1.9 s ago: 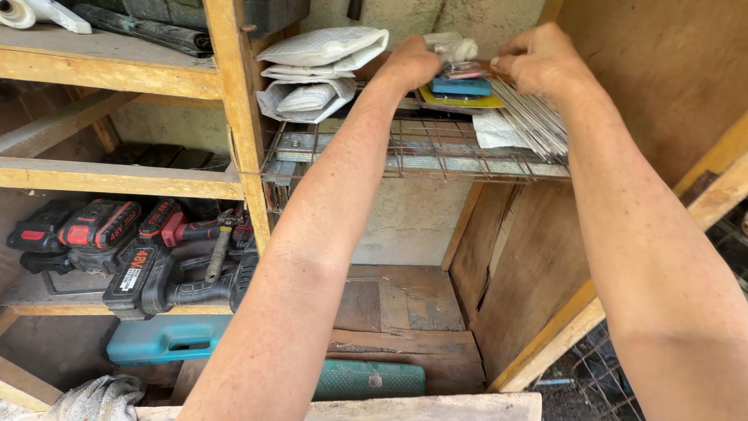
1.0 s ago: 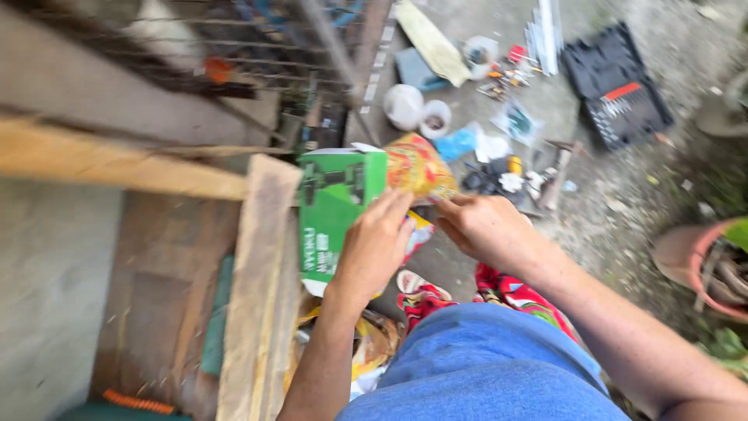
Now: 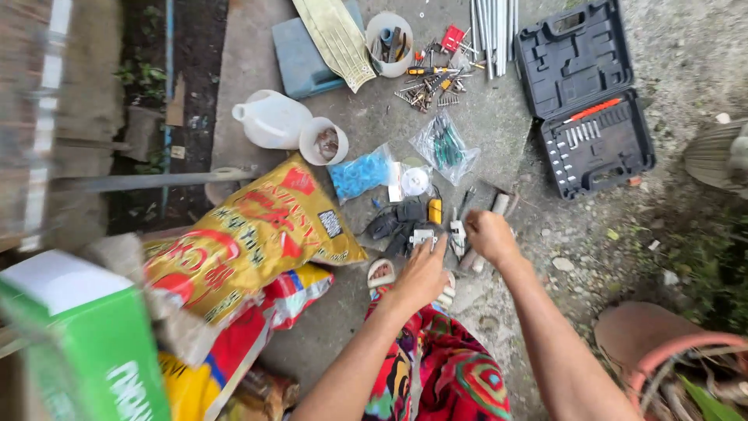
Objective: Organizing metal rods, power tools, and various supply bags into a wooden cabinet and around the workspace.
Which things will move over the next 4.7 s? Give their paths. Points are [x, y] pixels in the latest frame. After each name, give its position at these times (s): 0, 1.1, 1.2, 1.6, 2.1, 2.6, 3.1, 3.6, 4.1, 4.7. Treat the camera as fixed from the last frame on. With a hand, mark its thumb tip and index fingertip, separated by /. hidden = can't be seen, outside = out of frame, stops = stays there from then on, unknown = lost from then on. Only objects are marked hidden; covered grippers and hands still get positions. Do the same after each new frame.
clear plastic bag of green-handled pliers: [445, 147] [430, 153] [429, 154] [421, 150] [423, 149] [409, 147] [407, 146] [398, 167] [353, 182] [201, 277]
left hand: [445, 276]/[440, 234] [407, 159]/[402, 156] [414, 147]/[399, 147] [417, 140]/[416, 128] [417, 140]/[415, 130] [406, 134]/[406, 128] [400, 138]/[393, 125] [395, 155]/[392, 140] [354, 169]/[351, 151] [179, 281]/[154, 240]
right hand: [468, 226]/[468, 223] [436, 160]/[444, 158] [438, 157]/[442, 154] [434, 150]/[431, 148] [441, 145]/[442, 137] [435, 151]/[433, 143] [424, 155]/[425, 140] [408, 175]/[412, 155] [375, 170]/[370, 149] [111, 277]/[123, 241]

